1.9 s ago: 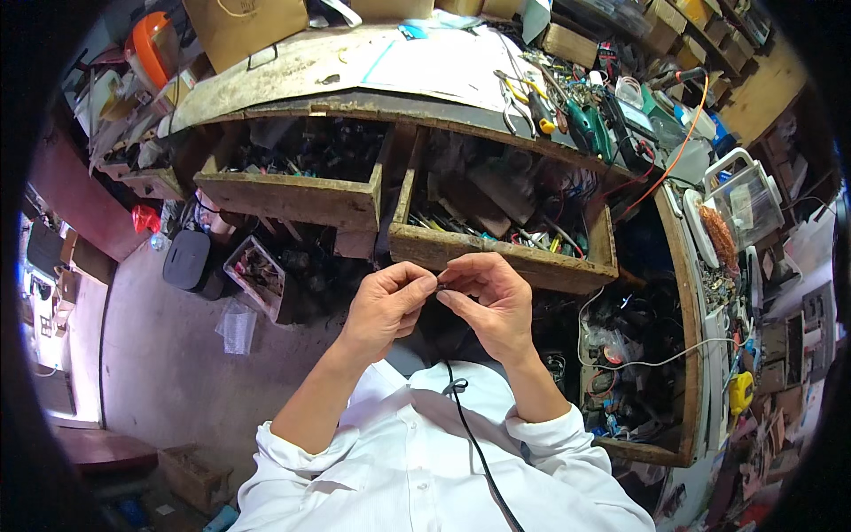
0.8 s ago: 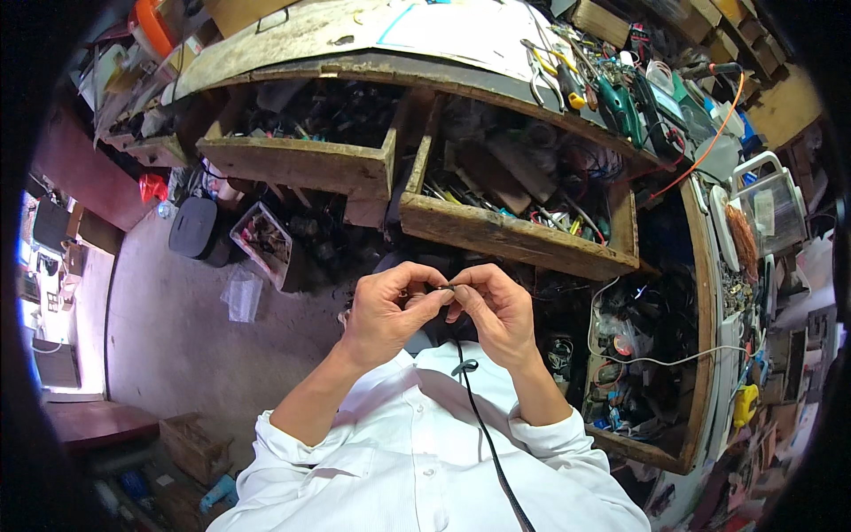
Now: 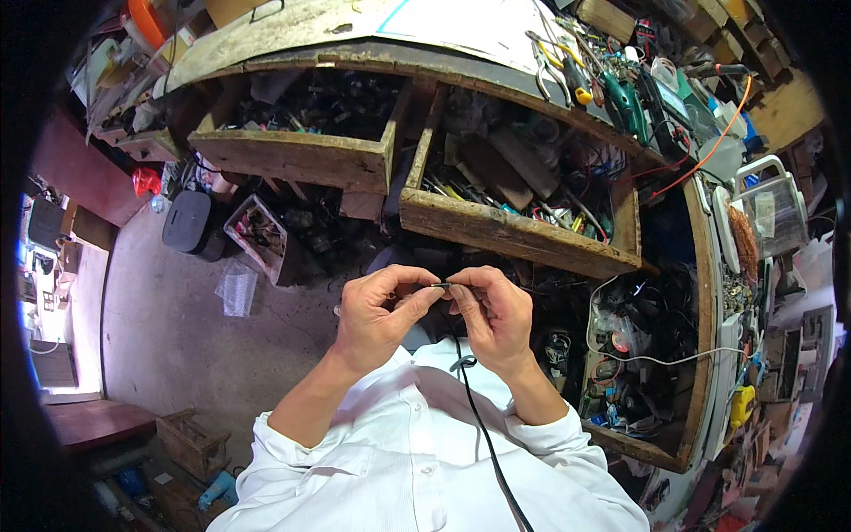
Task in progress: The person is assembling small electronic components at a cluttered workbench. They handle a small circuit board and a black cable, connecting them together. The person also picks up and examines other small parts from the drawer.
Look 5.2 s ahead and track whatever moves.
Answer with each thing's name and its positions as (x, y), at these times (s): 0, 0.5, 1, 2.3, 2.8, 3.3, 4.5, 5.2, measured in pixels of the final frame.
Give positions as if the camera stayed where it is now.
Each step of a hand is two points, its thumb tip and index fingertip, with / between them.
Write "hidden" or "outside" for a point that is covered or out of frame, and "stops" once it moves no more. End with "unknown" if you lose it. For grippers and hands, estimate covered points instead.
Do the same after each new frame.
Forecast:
left hand: (435, 292)/(434, 281) (434, 294)/(434, 282) (422, 281)/(427, 286) (358, 199)/(367, 200) (356, 174)/(362, 174) (315, 222)/(315, 219) (290, 127)/(276, 127) (303, 122)/(295, 118)
right hand: (454, 289)/(455, 281) (451, 296)/(457, 280) (434, 304)/(437, 293) (383, 132)/(399, 134) stops

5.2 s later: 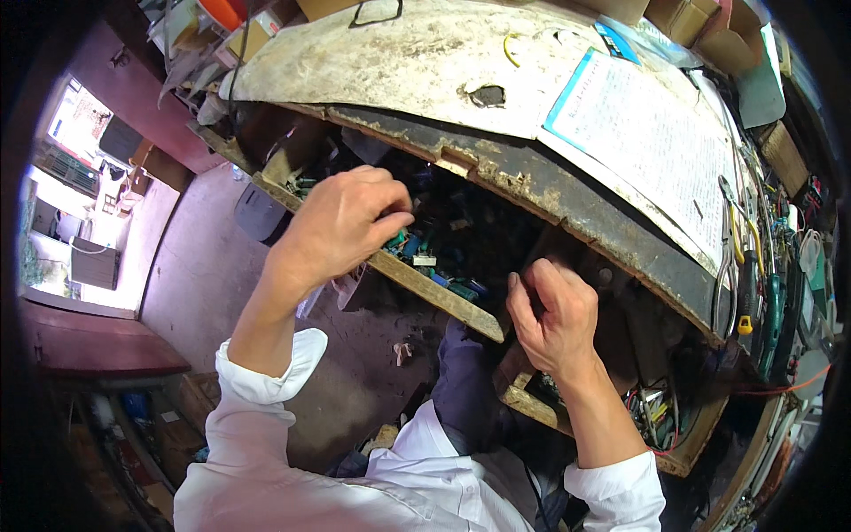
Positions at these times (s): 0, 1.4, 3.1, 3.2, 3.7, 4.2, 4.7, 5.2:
left hand: (405, 221)/(396, 209) (409, 217)/(419, 192) (426, 218)/(410, 212) (424, 219)/(411, 213) (446, 247)/(433, 235) (442, 270)/(428, 264) (446, 261)/(425, 258) (456, 233)/(439, 233)
right hand: (516, 279)/(536, 297) (515, 279)/(535, 292) (514, 274)/(534, 289) (516, 274)/(536, 288) (517, 275)/(536, 288) (536, 275)/(555, 299) (534, 271)/(556, 296) (530, 257)/(549, 277)

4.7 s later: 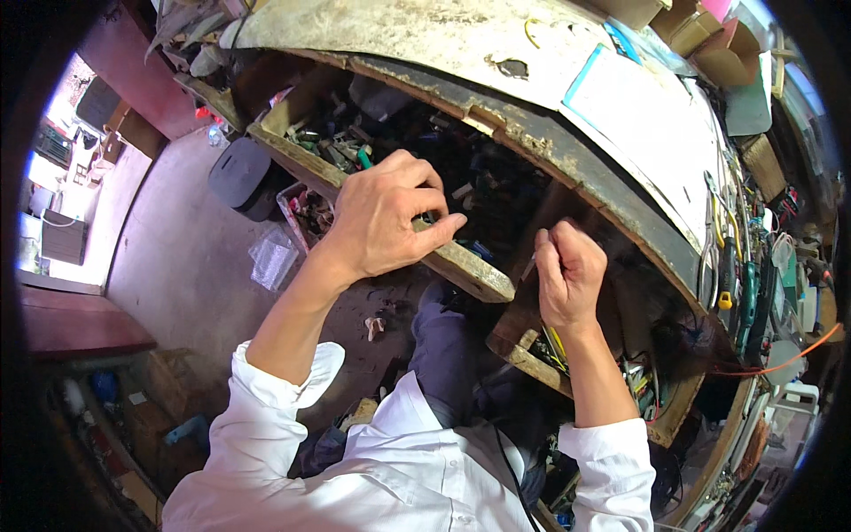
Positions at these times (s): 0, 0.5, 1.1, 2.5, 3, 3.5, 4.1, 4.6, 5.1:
left hand: (454, 220)/(432, 216) (464, 194)/(444, 194) (475, 186)/(470, 177) (498, 217)/(498, 205) (492, 215)/(495, 203) (489, 218)/(494, 206) (495, 219)/(496, 204) (494, 215)/(495, 205) (495, 223)/(493, 213)
right hand: (538, 235)/(557, 261) (535, 222)/(550, 242) (530, 223)/(547, 241) (525, 220)/(536, 206) (515, 226)/(526, 216) (509, 228)/(526, 222) (514, 223)/(524, 212) (514, 227)/(524, 212) (522, 221)/(519, 221)

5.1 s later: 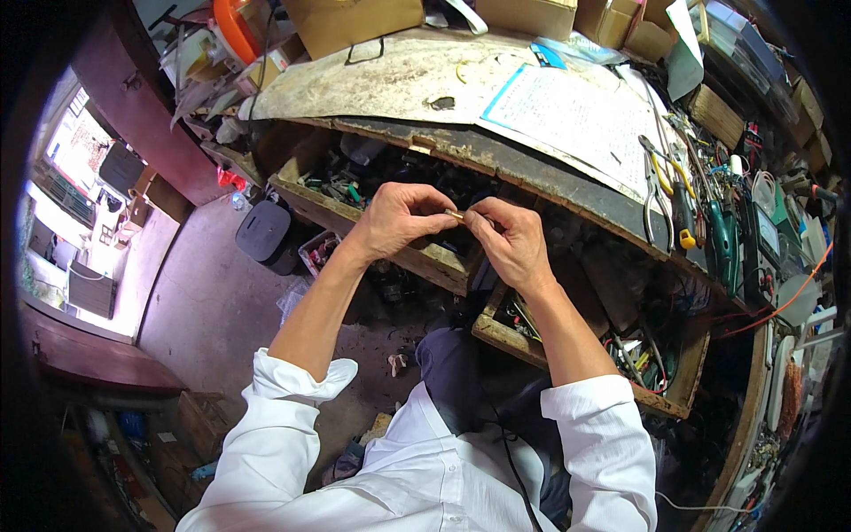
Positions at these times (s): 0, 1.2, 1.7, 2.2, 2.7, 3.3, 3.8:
small copper wire coil: (455, 215) (459, 222) (457, 218) (422, 183) (385, 153) (415, 208) (428, 305)
left hand: (451, 222)/(451, 216) (453, 226)/(459, 217) (448, 221)/(454, 210) (416, 181)/(417, 174) (377, 148)/(384, 141) (401, 211)/(417, 200) (406, 315)/(417, 296)
right hand: (471, 216)/(473, 218) (474, 213)/(479, 215) (482, 202)/(480, 205) (492, 208)/(484, 203) (498, 224)/(487, 218) (418, 355)/(400, 346) (435, 339)/(450, 287)

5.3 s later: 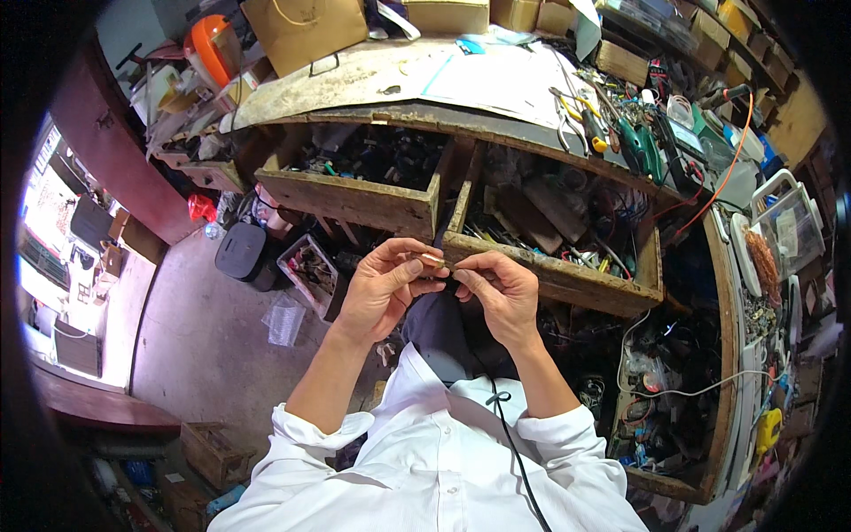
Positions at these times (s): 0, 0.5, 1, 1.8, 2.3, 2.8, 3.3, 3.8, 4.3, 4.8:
small copper wire coil: (433, 261) (430, 262) (478, 233) (519, 205) (520, 210) (545, 228) (564, 238) hidden hidden hidden
left hand: (415, 263)/(424, 247) (417, 265)/(426, 253) (468, 239)/(478, 225) (537, 216)/(538, 205) (531, 224)/(536, 216) (533, 222)/(539, 218) (562, 231)/(566, 226) (556, 115)/(558, 141) (515, 93)/(522, 96) (535, 91)/(531, 125)
right hand: (462, 273)/(459, 267) (482, 260)/(479, 259) (504, 209)/(501, 212) (588, 97)/(583, 101) (635, 30)/(626, 29) outside outside (553, 186)/(550, 155) (552, 135)/(553, 157) (550, 160)/(540, 153)

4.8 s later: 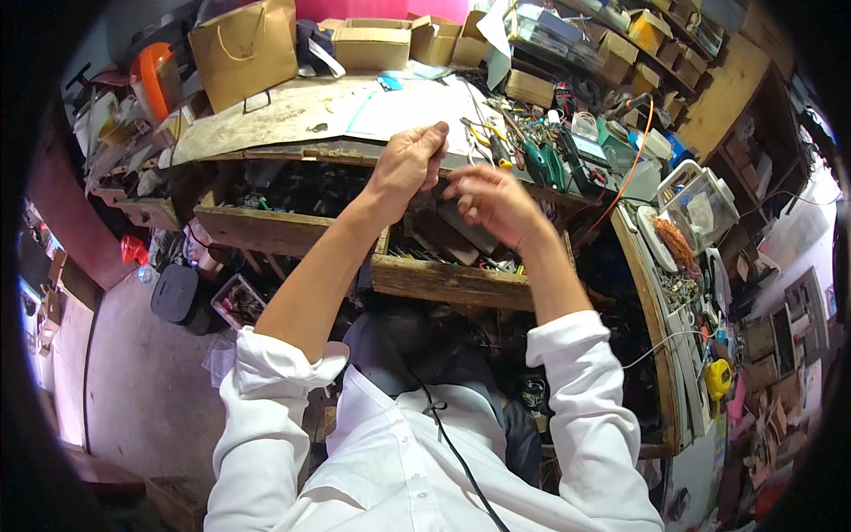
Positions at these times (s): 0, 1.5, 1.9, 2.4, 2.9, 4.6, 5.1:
left hand: (447, 125)/(444, 154) (452, 168)/(434, 198) (426, 112)/(420, 144) (438, 122)/(425, 156) (474, 186)/(457, 213) (447, 101)/(437, 134) (443, 173)/(442, 202)
right hand: (462, 182)/(452, 177) (491, 137)/(482, 149) (450, 192)/(458, 217) (452, 209)/(439, 201) (484, 123)/(476, 145) (418, 217)/(413, 231) (463, 148)/(465, 166)

